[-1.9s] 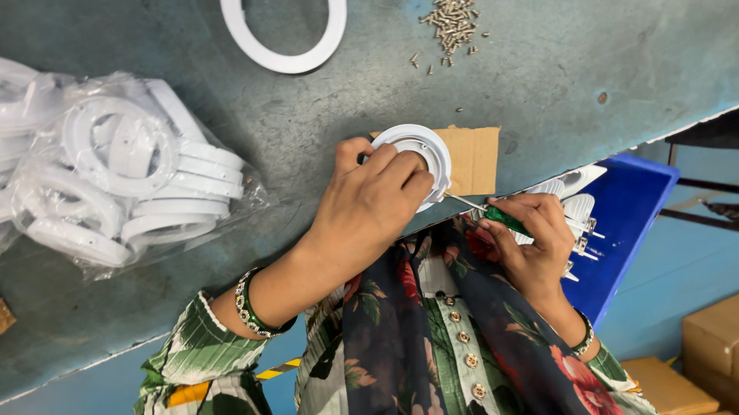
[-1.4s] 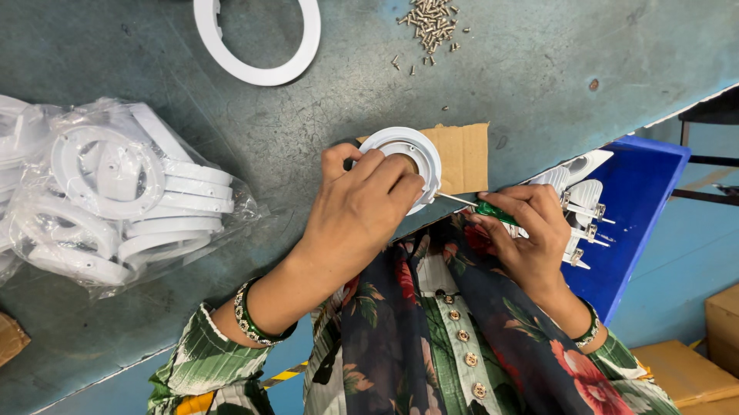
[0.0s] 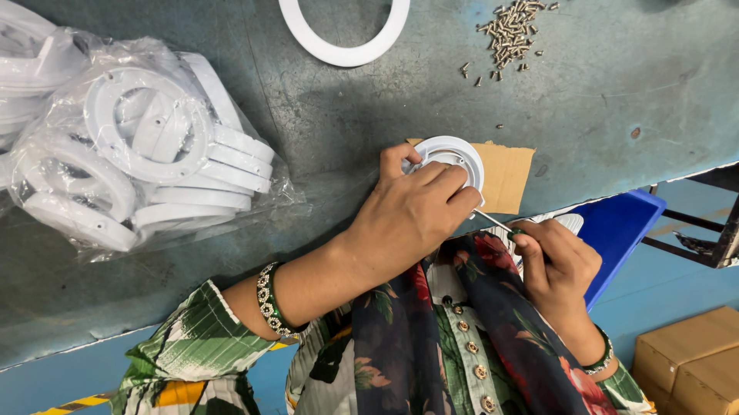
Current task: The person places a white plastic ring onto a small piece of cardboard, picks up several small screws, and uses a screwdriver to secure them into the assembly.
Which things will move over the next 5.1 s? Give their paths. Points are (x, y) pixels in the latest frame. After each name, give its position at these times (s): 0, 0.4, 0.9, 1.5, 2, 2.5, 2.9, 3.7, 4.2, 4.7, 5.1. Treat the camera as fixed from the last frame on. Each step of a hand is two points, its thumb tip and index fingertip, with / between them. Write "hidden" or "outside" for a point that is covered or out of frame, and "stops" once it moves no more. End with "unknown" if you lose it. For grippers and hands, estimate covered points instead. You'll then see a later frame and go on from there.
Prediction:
green-handled screwdriver: (515, 233) (522, 225) (522, 230) (522, 232) (526, 228) (523, 228) (516, 236) (518, 226) (516, 223) (515, 226) (580, 222)
white plastic outer ring: (443, 176) (444, 176) (444, 176) (444, 177) (445, 176) (445, 175) (444, 172) (440, 169) (436, 168) (437, 164) (423, 148)
small white plastic inner ring: (442, 179) (443, 178) (443, 179) (443, 179) (444, 178) (443, 177) (443, 174) (439, 171) (435, 170) (436, 167) (423, 149)
left hand: (463, 204)/(464, 204) (462, 205)/(464, 205) (462, 206)/(465, 205) (464, 206)/(467, 206) (465, 205)/(468, 205) (462, 204)/(467, 204) (463, 205)/(473, 202) (463, 203)/(470, 198) (457, 204)/(464, 198) (460, 201)/(466, 197) (479, 199)/(483, 191)
right hand: (512, 229)/(516, 224) (512, 227)/(525, 216) (508, 232)/(529, 221) (504, 232)/(532, 224) (511, 228)/(534, 219) (508, 228)/(526, 218) (491, 246)/(518, 234) (512, 222)/(526, 221) (506, 225)/(522, 220) (504, 228)/(520, 218) (572, 224)/(579, 215)

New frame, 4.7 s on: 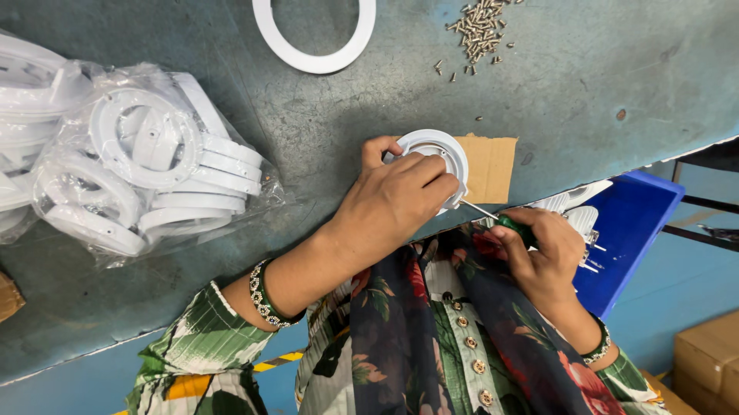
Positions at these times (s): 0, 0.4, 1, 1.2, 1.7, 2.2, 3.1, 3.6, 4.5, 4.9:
green-handled screwdriver: (506, 222) (569, 213) (552, 204) (549, 205) (542, 206) (536, 203) (514, 196) (548, 190) (560, 190) (553, 189)
white plastic outer ring: (427, 169) (413, 156) (425, 121) stops
small white plastic inner ring: (426, 172) (412, 156) (425, 117) (425, 117) (425, 117) (425, 117) (425, 117) (425, 117) (425, 117) (424, 126)
left hand: (442, 197)/(446, 193) (456, 192)/(458, 184) (419, 171)/(446, 170) (494, 115)/(505, 102) (499, 26)/(499, 16) (445, 19)/outside (438, 28)/(441, 22) (515, 106)/(526, 91) (508, 138)/(515, 132) (521, 182)/(542, 128)
right hand: (495, 225)/(509, 214) (561, 215)/(569, 207) (538, 208)/(554, 194) (536, 209)/(552, 195) (532, 212)/(542, 200) (525, 210)/(536, 196) (506, 201)/(518, 187) (540, 198)/(558, 179) (547, 192)/(579, 182) (536, 191)/(567, 182)

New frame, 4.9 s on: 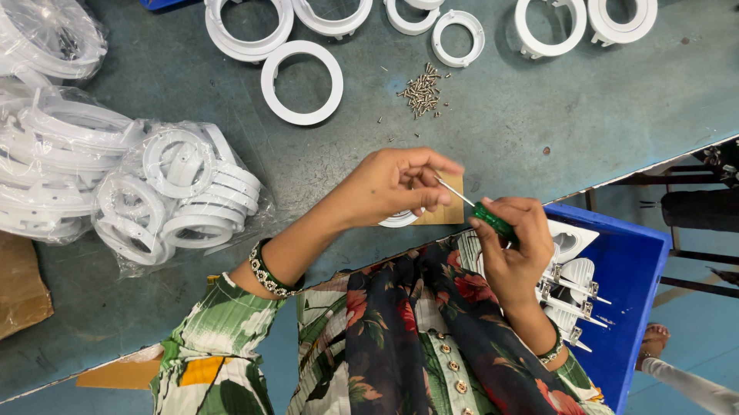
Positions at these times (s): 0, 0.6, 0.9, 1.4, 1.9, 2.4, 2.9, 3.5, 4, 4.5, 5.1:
green-handled screwdriver: (482, 212) (478, 246) (476, 247) (471, 255) (471, 256) (470, 257) (469, 259) (470, 260) (468, 257) (466, 265) (469, 271)
white plastic outer ring: (395, 193) (396, 199) (399, 205) (405, 205) (408, 202) (408, 204) (408, 206) (407, 206) (405, 206) (407, 219) (413, 222)
small white plastic inner ring: (396, 191) (396, 200) (398, 207) (403, 206) (408, 204) (408, 206) (407, 208) (406, 209) (404, 208) (407, 220) (414, 224)
small metal screw: (438, 179) (441, 220) (441, 224) (431, 228) (434, 228) (434, 229) (433, 232) (433, 233) (433, 231) (433, 244) (438, 254)
left hand: (444, 200)/(456, 167) (410, 246)/(405, 201) (428, 233)/(424, 184) (424, 235)/(434, 211) (428, 233)/(433, 214) (429, 234)/(433, 215) (428, 236)/(432, 215) (428, 235)/(431, 217) (428, 230)/(431, 214) (421, 230)/(422, 221) (420, 226)/(420, 219)
right hand: (472, 217)/(488, 205) (474, 253)/(486, 238) (473, 254)/(483, 239) (467, 262)/(478, 246) (465, 263)/(478, 248) (463, 264)/(476, 247) (462, 266)/(476, 249) (463, 266)/(475, 249) (461, 264)/(474, 248) (462, 270)/(472, 254) (466, 278)/(475, 263)

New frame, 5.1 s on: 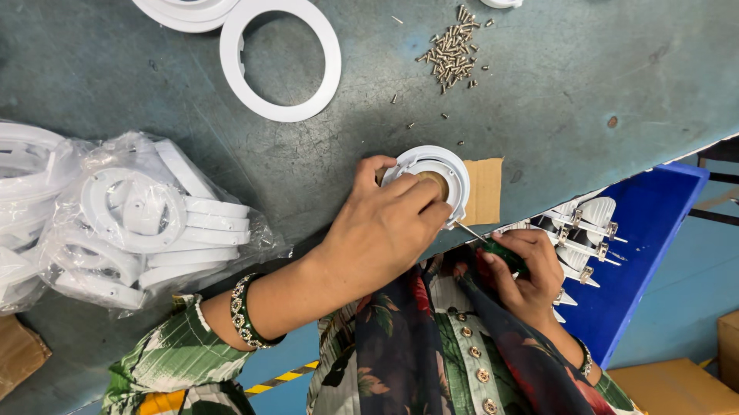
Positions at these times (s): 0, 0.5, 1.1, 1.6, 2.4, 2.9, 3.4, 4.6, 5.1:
green-handled screwdriver: (492, 246) (513, 230) (522, 150) (565, 177) (482, 240) (471, 247) (472, 253) (477, 252) (473, 262)
white plastic outer ring: (427, 187) (422, 189) (425, 196) (429, 201) (424, 208) (440, 198) (438, 201) (429, 196) (427, 198)
small white plastic inner ring: (427, 189) (422, 191) (425, 197) (429, 201) (424, 209) (440, 199) (438, 202) (429, 198) (427, 201)
left hand: (442, 222)/(442, 212) (440, 230)/(443, 213) (447, 250)/(449, 213) (390, 235)/(414, 224) (454, 248)/(450, 225) (445, 247)/(453, 226) (445, 251)/(453, 228) (438, 245)/(443, 227) (435, 247)/(443, 226)
right hand: (486, 253)/(499, 238) (505, 234)/(519, 220) (513, 155)/(532, 141) (556, 181)/(575, 165) (487, 253)/(482, 235) (476, 258)/(470, 247) (480, 261)/(462, 252) (474, 260)/(479, 249) (466, 272)/(473, 268)

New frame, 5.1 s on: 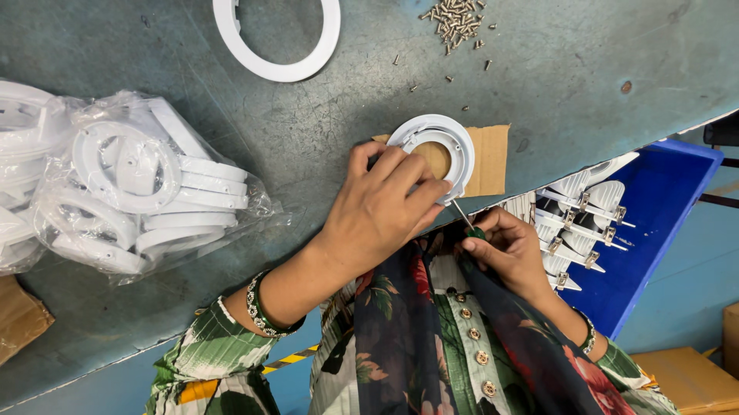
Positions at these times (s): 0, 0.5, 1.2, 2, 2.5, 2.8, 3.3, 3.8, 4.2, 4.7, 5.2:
green-handled screwdriver: (476, 233) (473, 236) (476, 242) (477, 240) (481, 235) (525, 243) (482, 216) (516, 209) (577, 146) (579, 127) (581, 122)
white plastic outer ring: (430, 158) (428, 161) (430, 165) (427, 164) (427, 163) (425, 161) (426, 161) (416, 158) (435, 160) (457, 171) (474, 174)
small white plastic inner ring: (430, 160) (428, 162) (430, 166) (427, 165) (427, 164) (425, 162) (425, 162) (414, 161) (438, 160) (454, 168) (528, 187)
left hand: (437, 209)/(446, 186) (438, 211)/(445, 185) (440, 216)/(444, 186) (438, 213)/(442, 187) (440, 214)/(442, 187) (437, 214)/(441, 186) (435, 212)/(442, 183) (430, 209)/(442, 176) (446, 197)/(456, 169) (466, 184)/(452, 125) (469, 199)/(488, 150)
right hand: (469, 242)/(475, 238) (486, 227)/(464, 249) (486, 238)/(464, 247) (484, 238)/(467, 242) (468, 245)/(483, 230) (481, 234)/(494, 228) (454, 202)/(467, 195) (485, 203)/(494, 198) (555, 136)/(569, 137) (558, 118)/(574, 121) (560, 113)/(575, 121)

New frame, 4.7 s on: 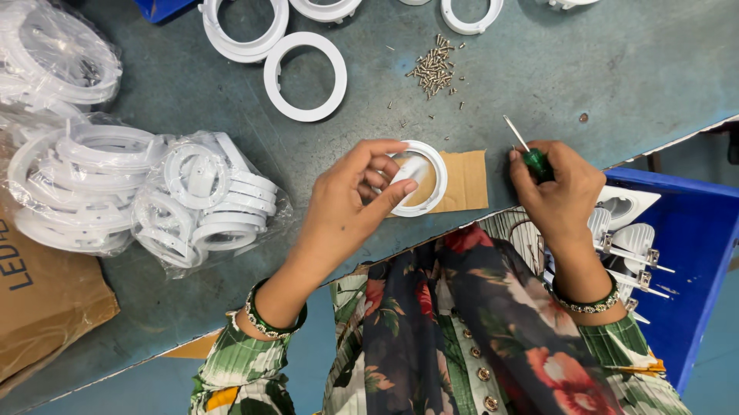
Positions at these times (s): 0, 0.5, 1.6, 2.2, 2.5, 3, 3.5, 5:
green-handled screwdriver: (533, 158) (534, 154) (537, 159) (539, 165) (537, 165) (533, 186) (463, 221) (464, 220)
white plastic outer ring: (410, 179) (413, 173) (412, 171) (407, 176) (405, 177) (403, 179) (406, 184) (394, 185)
small white plastic inner ring: (408, 176) (455, 182) (419, 170) (406, 178) (403, 180) (403, 181) (406, 187) (395, 187)
left hand: (415, 186)/(405, 148) (414, 195)/(417, 154) (416, 200)/(415, 188) (405, 212)/(416, 202) (410, 212)/(417, 203) (412, 213)/(418, 204) (423, 226)/(423, 200) (407, 228)/(408, 201)
right hand: (515, 152)/(529, 154) (515, 148)/(529, 154) (514, 150)/(528, 150) (515, 154)/(529, 159) (514, 155)/(528, 162) (506, 179)/(517, 177) (457, 218)/(451, 204) (447, 218)/(447, 202)

